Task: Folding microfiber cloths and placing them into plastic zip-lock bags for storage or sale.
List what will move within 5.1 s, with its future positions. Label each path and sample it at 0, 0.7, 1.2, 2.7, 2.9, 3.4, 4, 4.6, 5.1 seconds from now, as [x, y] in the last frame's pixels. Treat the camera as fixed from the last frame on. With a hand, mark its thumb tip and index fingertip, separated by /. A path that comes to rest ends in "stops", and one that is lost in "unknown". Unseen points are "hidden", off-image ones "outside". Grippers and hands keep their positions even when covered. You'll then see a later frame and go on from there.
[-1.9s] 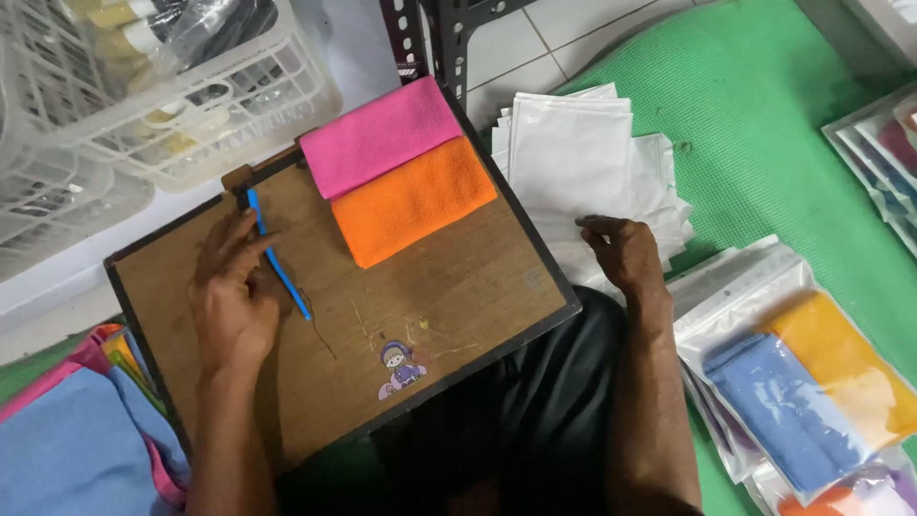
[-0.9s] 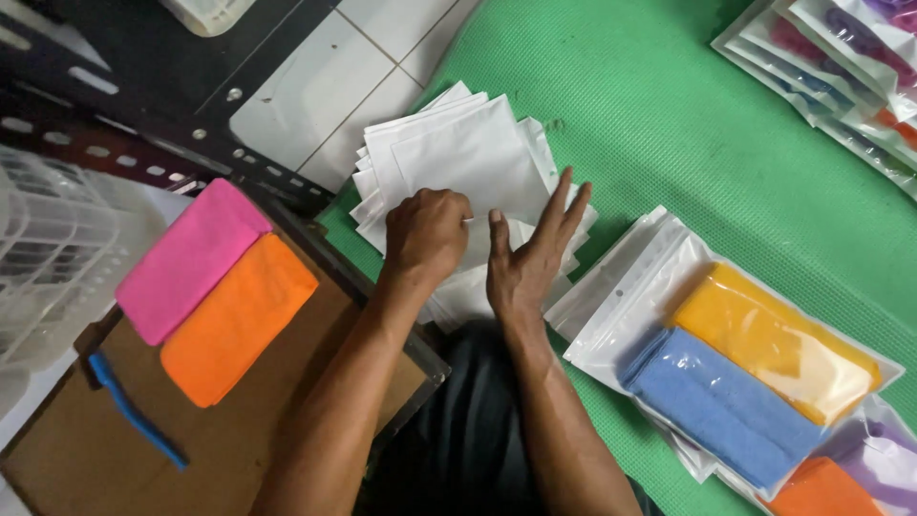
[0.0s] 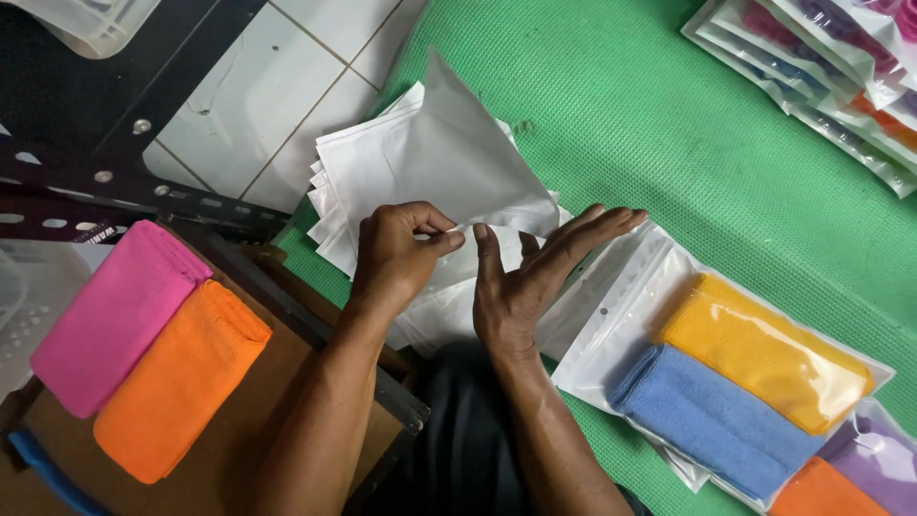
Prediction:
white and clear zip-lock bag: [466, 165] [479, 143] [233, 271] outside outside outside outside outside outside
folded orange microfiber cloth: [182, 380] [182, 380] [182, 380] [182, 380] [182, 380] [182, 380] [231, 330] outside outside
left hand: [457, 237]/[458, 231] [477, 240]/[473, 226] [313, 467]/outside outside outside outside outside outside outside
right hand: [481, 215]/[632, 208] [499, 221]/[491, 209] [365, 469]/[317, 390] outside outside [187, 463]/[177, 484] [223, 336]/[186, 316] outside outside

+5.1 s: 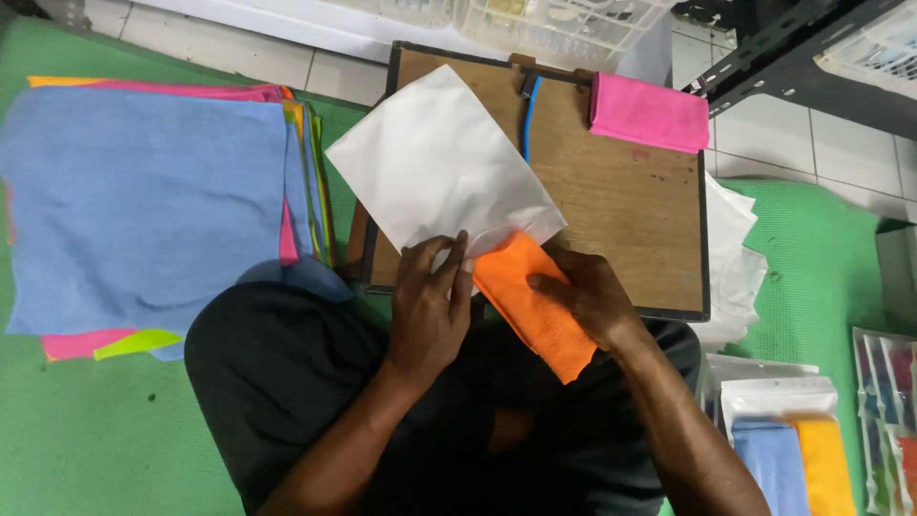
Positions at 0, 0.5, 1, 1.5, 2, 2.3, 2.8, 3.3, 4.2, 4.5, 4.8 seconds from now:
white and clear zip-lock bag: [444, 175] [461, 194] [471, 193] [456, 197] [456, 169] [465, 167] [457, 175] [464, 171] [469, 200] stops
folded orange microfiber cloth: [533, 304] [510, 290] [509, 289] [503, 286] [491, 271] [487, 263] [464, 260] [449, 229] [457, 245] [449, 240] [446, 235]
left hand: [469, 262]/[466, 234] [506, 288]/[506, 256] [517, 294]/[508, 263] [459, 243]/[440, 221] [457, 255]/[435, 213] [470, 271]/[448, 219] [478, 277]/[467, 230] [491, 284]/[483, 230] [442, 249]/[443, 213] [464, 257]/[453, 217] [465, 256]/[453, 216]
right hand: [510, 285]/[510, 263] [516, 269]/[524, 273] [520, 286]/[516, 251] [532, 278]/[527, 256] [527, 312]/[549, 264] [515, 294]/[520, 281] [501, 290]/[504, 282] [491, 278]/[504, 237] [480, 286]/[503, 251] [474, 278]/[486, 254] [489, 287]/[501, 259]

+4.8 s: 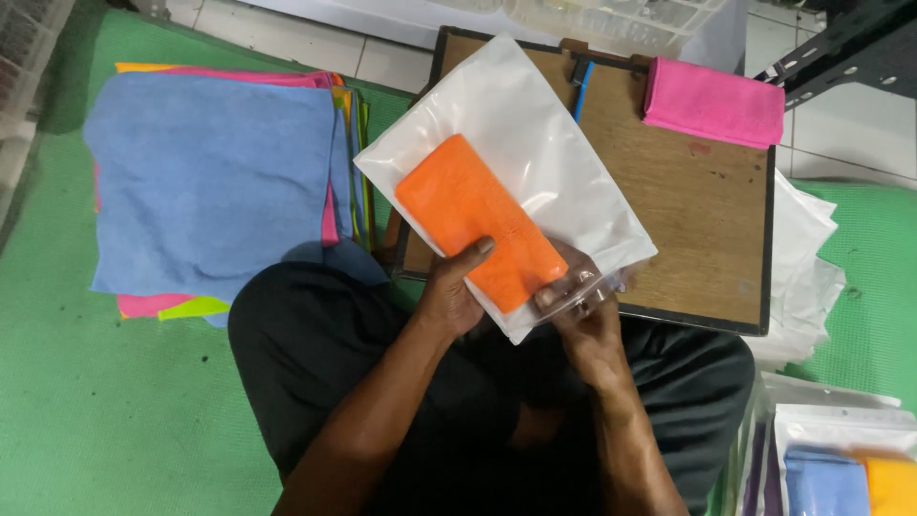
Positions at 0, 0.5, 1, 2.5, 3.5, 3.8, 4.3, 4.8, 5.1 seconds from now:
white and clear zip-lock bag: [506, 188] [504, 189] [497, 215] [495, 198] [499, 209] [506, 208] [514, 197] [502, 199] [503, 195]
folded pink microfiber cloth: [714, 103] [714, 103] [714, 103] [604, 305] [588, 346] [564, 377] [581, 312] [559, 313] [600, 354]
left hand: [497, 244]/[488, 203] [493, 250]/[484, 211] [499, 244]/[485, 206] [587, 279]/[582, 258] [517, 332]/[530, 282] [518, 299]/[530, 280] [527, 289]/[543, 267] [515, 275]/[518, 229] [503, 275]/[521, 246]
right hand: [518, 277]/[532, 248] [532, 273]/[551, 268] [753, 146]/[740, 136] [622, 319]/[611, 287] [609, 353]/[603, 328] [585, 380]/[573, 352] [599, 310]/[588, 296] [585, 317]/[590, 295] [619, 350]/[608, 336]

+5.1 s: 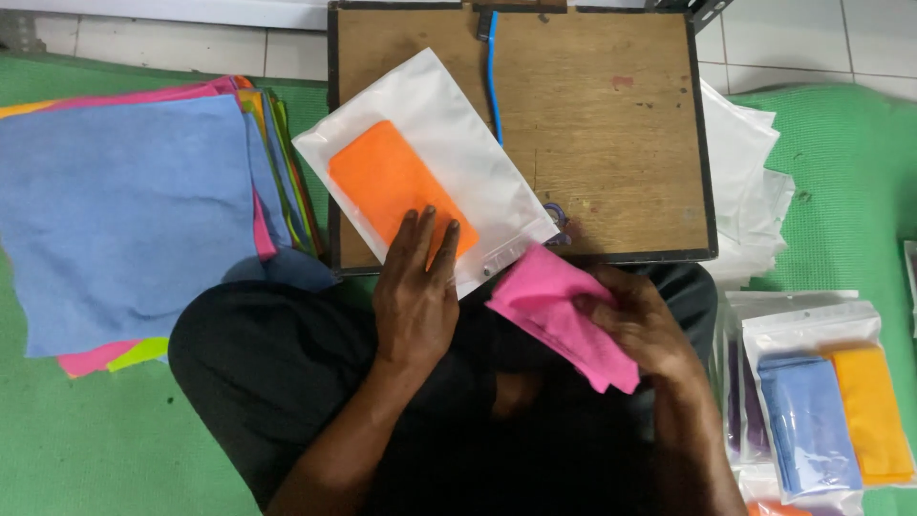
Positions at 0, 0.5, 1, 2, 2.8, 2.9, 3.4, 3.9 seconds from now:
folded pink microfiber cloth: [565, 315] [569, 271] [598, 298] [474, 176] [482, 190] [480, 191] [478, 203] [510, 315]
left hand: [446, 257]/[456, 224] [483, 237]/[482, 210] [580, 315]/[531, 198] [440, 187]/[458, 163] [432, 200]/[430, 210] [434, 215]/[425, 209] [445, 191]/[442, 163] [459, 292]/[449, 275]
right hand: [579, 309]/[566, 297] [582, 264]/[579, 259] [609, 290]/[622, 287] [517, 203]/[501, 168] [503, 248]/[498, 226] [495, 258]/[500, 228] [513, 212]/[518, 166] [556, 298]/[556, 273]

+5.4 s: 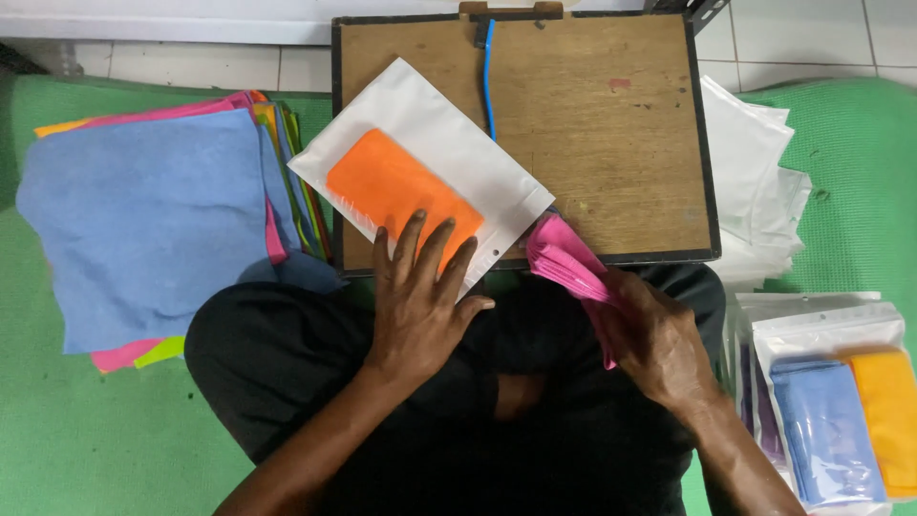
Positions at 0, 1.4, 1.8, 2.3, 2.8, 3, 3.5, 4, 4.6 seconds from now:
white and clear zip-lock bag: [420, 183] [440, 189] [447, 174] [472, 164] [471, 161] [468, 161] [463, 160] [463, 157] [478, 164]
folded orange microfiber cloth: [403, 199] [416, 200] [409, 173] [434, 153] [436, 154] [434, 155] [429, 156] [425, 153] [460, 208]
folded pink microfiber cloth: [573, 280] [505, 247] [497, 218] [518, 198] [529, 202] [529, 201] [523, 206] [521, 198] [510, 226]
left hand: [499, 295]/[472, 244] [468, 270]/[489, 238] [500, 282]/[509, 246] [456, 213]/[451, 174] [462, 219]/[481, 156] [464, 216]/[477, 163] [461, 214]/[476, 163] [459, 189]/[473, 156] [459, 119]/[467, 82]
right hand: [606, 306]/[596, 280] [516, 294]/[497, 259] [502, 257]/[498, 222] [517, 236]/[494, 189] [512, 211]/[520, 216] [522, 216]/[525, 217] [534, 236]/[520, 237] [515, 224]/[525, 223] [502, 258]/[497, 260]

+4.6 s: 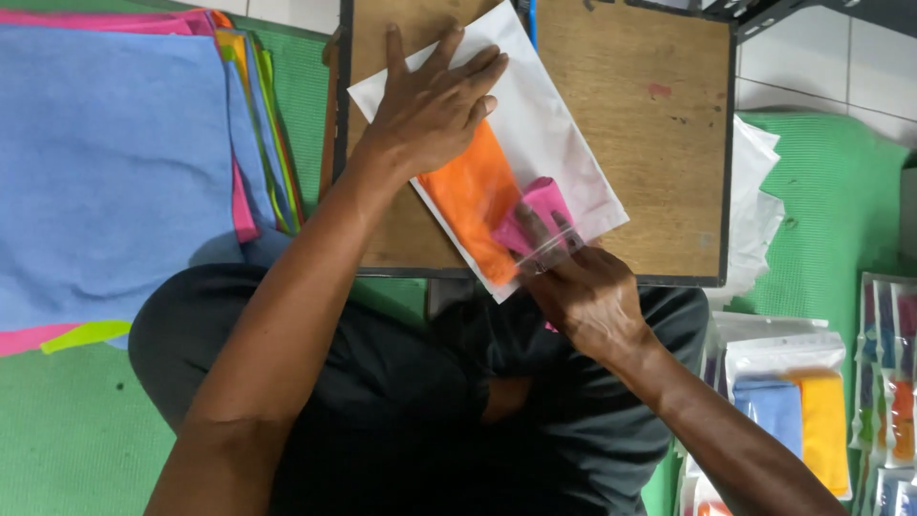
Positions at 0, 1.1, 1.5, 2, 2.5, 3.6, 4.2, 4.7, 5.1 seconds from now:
folded orange microfiber cloth: [470, 198] [497, 208] stops
folded pink microfiber cloth: [540, 234] [560, 238] [563, 221] [563, 211] [561, 208] [581, 243] [590, 246] [584, 233] [578, 219]
left hand: [490, 98]/[503, 54] [532, 239]/[490, 109] [528, 246]/[487, 108] stops
right hand: [527, 268]/[521, 269] [569, 256]/[566, 220] [570, 231]/[575, 187] [560, 230]/[567, 184] [568, 231]/[567, 178] [648, 252]/[663, 223] [615, 259]/[608, 240] [620, 238]/[633, 218] [612, 244]/[608, 243]

